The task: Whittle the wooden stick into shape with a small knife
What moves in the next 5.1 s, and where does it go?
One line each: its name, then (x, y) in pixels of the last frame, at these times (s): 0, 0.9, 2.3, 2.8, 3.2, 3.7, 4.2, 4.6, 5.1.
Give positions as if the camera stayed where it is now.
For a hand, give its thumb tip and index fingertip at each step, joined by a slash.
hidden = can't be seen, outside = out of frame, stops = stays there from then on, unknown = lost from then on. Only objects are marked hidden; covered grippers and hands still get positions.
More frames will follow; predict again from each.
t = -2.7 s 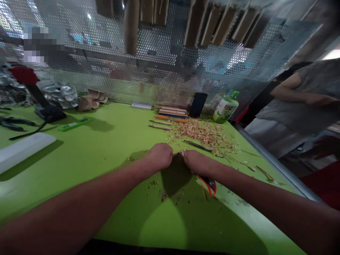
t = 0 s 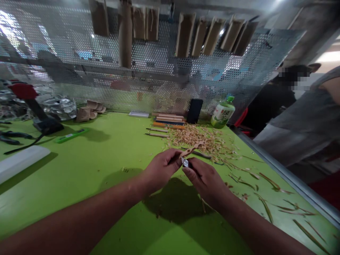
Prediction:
thin carved wooden stick: (184, 153) (186, 152) (177, 147) (178, 153) (178, 151) (177, 150) (179, 153) stops
red and black utility knife: (192, 169) (193, 168) (198, 159) (196, 165) (196, 165) (194, 160) stops
left hand: (186, 160)/(187, 161) (187, 162)/(183, 157) (179, 156)/(181, 157) (183, 159)/(182, 160) (180, 155)/(181, 162) (180, 156)/(178, 162) (184, 160)/(180, 169) stops
right hand: (184, 167)/(183, 169) (184, 165)/(187, 172) (190, 157)/(197, 166) (186, 164)/(188, 165) (186, 165)/(188, 161) (188, 161)/(186, 159) (190, 159)/(191, 167) stops

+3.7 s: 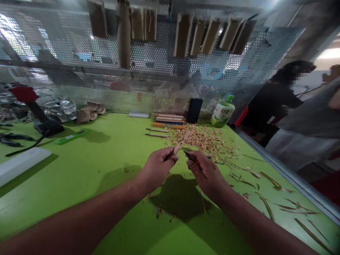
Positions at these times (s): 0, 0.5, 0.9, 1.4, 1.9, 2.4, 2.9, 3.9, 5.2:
thin carved wooden stick: (176, 149) (179, 153) (179, 154) (179, 154) (178, 155) (178, 157) (179, 158) (180, 150) (183, 150)
red and black utility knife: (194, 159) (196, 159) (195, 160) (194, 160) (192, 162) (193, 164) (197, 178) (193, 167) (192, 167)
left hand: (179, 156)/(178, 162) (183, 160)/(180, 169) (183, 160)/(179, 170) (182, 160)/(178, 171) (181, 160)/(175, 173) (181, 161)/(176, 175) (182, 163)/(177, 175) (183, 155)/(184, 161) (185, 159)/(179, 162)
right hand: (187, 161)/(186, 159) (190, 159)/(191, 166) (188, 159)/(190, 167) (188, 159)/(192, 167) (185, 160)/(189, 168) (184, 159)/(191, 169) (182, 161)/(191, 174) (186, 163)/(186, 164) (184, 164)/(187, 170)

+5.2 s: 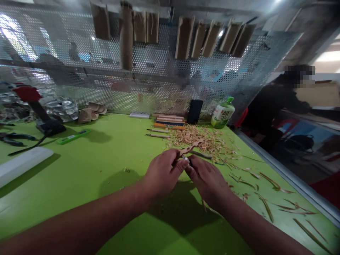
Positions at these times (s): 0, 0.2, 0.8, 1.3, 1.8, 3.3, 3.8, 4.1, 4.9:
thin carved wooden stick: (184, 151) (185, 151) (180, 153) (179, 153) (181, 155) stops
red and black utility knife: (193, 167) (193, 167) (195, 157) (196, 158) (196, 159) (195, 161) (195, 163) (197, 173) (199, 176)
left hand: (186, 160)/(181, 163) (186, 159)/(180, 165) (183, 160)/(184, 166) (183, 159)/(183, 166) (184, 161)/(182, 169) (182, 163)/(177, 174) (181, 163)/(177, 174) (182, 163)/(178, 174) (184, 163)/(180, 171)
right hand: (185, 164)/(188, 170) (187, 165)/(190, 169) (189, 159)/(193, 162) (192, 158)/(190, 161) (192, 158)/(193, 163) (189, 160)/(193, 169) (187, 159)/(192, 170) (187, 159)/(192, 171) (190, 157)/(192, 172)

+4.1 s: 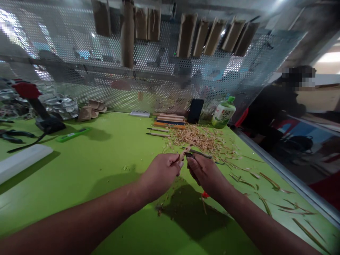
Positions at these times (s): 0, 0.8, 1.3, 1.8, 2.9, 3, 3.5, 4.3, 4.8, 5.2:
thin carved wooden stick: (182, 156) (182, 155) (182, 148) (185, 150) (186, 150) (186, 150) (188, 151) stops
red and black utility knife: (197, 172) (199, 175) (195, 165) (195, 164) (196, 164) stops
left hand: (182, 162)/(178, 173) (185, 162)/(180, 170) (184, 157)/(187, 157) (187, 159)/(193, 153) (187, 159)/(193, 153) (187, 159)/(193, 153) (188, 160)/(195, 155) (188, 160)/(195, 155) (187, 160)/(195, 156) (189, 161)/(195, 158)
right hand: (187, 158)/(192, 170) (190, 156)/(193, 171) (187, 163)/(184, 158) (189, 162)/(185, 157) (189, 163)/(187, 165) (190, 164)/(188, 165) (190, 164)/(187, 165) (191, 164)/(186, 164) (190, 165)/(188, 167) (190, 165)/(187, 170)

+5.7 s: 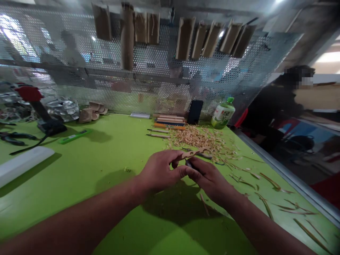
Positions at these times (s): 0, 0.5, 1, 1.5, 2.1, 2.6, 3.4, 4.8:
thin carved wooden stick: (187, 154) (188, 157) (188, 157) (188, 156) (189, 157) (188, 155) (176, 144) (182, 144)
red and black utility knife: (195, 169) (195, 169) (196, 170) (196, 171) (197, 171) (195, 168) (201, 153) (190, 158)
left hand: (191, 167)/(183, 164) (191, 166)/(179, 169) (191, 168)/(181, 170) (190, 165)/(183, 168) (192, 166)/(188, 167) (189, 162)/(187, 167) (179, 153)/(179, 154) (185, 154)/(186, 146)
right hand: (186, 169)/(185, 173) (187, 170)/(187, 176) (187, 171)/(183, 173) (186, 170)/(184, 173) (188, 170)/(188, 172) (188, 167)/(191, 171) (194, 154)/(195, 154) (183, 157)/(186, 161)

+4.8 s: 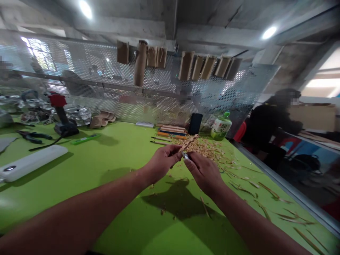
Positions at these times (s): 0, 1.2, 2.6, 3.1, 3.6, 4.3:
red and black utility knife: (191, 161) (192, 164) (193, 165) (192, 165) (192, 162) (198, 156)
left hand: (186, 155)/(187, 150) (188, 158)/(180, 162) (188, 158)/(183, 164) (186, 156)/(183, 163) (186, 156)/(184, 162) (181, 152)/(177, 157)
right hand: (185, 159)/(187, 164) (183, 162)/(189, 170) (184, 162)/(192, 169) (184, 161)/(191, 167) (184, 161)/(190, 166) (190, 157)/(195, 155)

